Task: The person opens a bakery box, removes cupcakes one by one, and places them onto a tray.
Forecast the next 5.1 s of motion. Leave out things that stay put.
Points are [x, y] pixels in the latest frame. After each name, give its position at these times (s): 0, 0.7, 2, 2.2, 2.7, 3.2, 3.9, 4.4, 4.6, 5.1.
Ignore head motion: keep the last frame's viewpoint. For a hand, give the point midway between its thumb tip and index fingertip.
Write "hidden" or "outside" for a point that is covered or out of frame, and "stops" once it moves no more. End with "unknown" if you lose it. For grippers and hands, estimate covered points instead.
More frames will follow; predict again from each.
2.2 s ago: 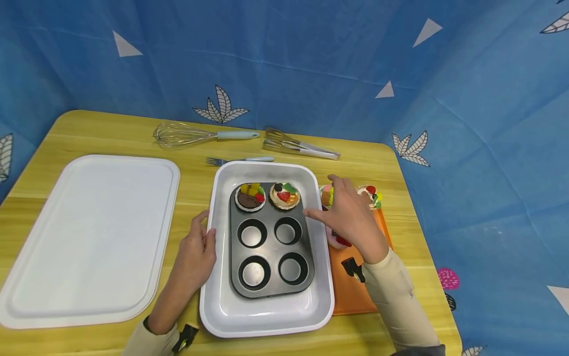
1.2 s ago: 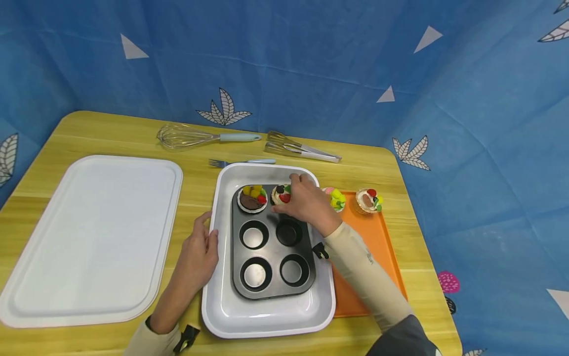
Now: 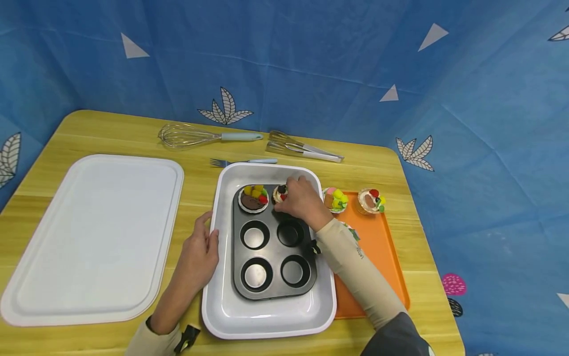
cream cupcake with berries and green leaf: [284, 196] [285, 191] [364, 195] [374, 203] [378, 219] [377, 227] [377, 230] [383, 233] stops
right hand: [284, 201] [286, 199] [361, 197] [371, 207] [375, 223] [374, 230] [376, 220] [343, 186] [324, 174] [272, 185]

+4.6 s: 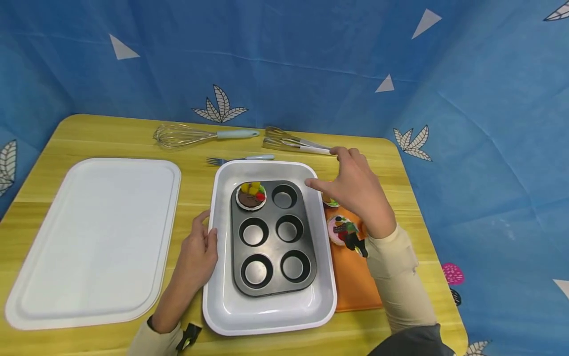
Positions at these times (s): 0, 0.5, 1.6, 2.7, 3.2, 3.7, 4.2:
chocolate cupcake with yellow fruit: [251, 196] [251, 196] [247, 196] [250, 192] [280, 187] [331, 201] [362, 241]
right hand: [320, 169] [268, 182] [249, 199] [252, 196] [280, 190] [329, 202] [359, 239]

